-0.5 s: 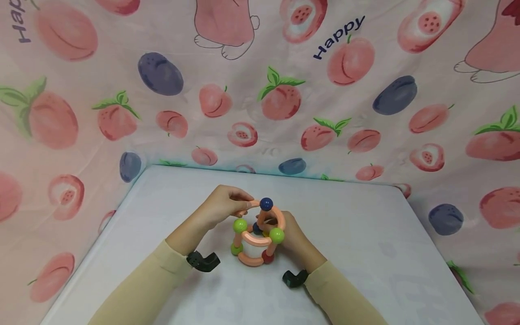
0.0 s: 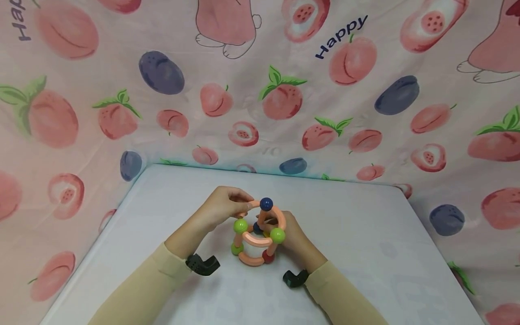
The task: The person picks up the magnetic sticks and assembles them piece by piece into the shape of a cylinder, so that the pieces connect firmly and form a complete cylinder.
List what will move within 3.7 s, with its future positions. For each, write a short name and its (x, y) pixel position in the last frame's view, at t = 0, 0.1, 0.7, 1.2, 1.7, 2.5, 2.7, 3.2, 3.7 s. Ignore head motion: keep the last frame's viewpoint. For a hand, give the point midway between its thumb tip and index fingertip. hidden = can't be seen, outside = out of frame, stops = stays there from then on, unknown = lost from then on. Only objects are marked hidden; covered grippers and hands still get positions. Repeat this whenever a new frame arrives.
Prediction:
curved peach magnetic stick: (249, 205) (249, 206) (247, 207) (247, 207) (247, 207) (250, 199) (251, 194) (253, 179) (252, 175)
magnetic stick-and-ball cylinder frame: (258, 235) (258, 235) (257, 235) (258, 234) (258, 234) (261, 225) (263, 219) (262, 204) (261, 200)
left hand: (255, 204) (254, 204) (252, 205) (241, 208) (230, 235) (238, 235) (240, 229) (241, 212) (235, 206)
right hand: (260, 224) (261, 224) (260, 223) (266, 221) (280, 231) (282, 232) (283, 227) (282, 214) (284, 210)

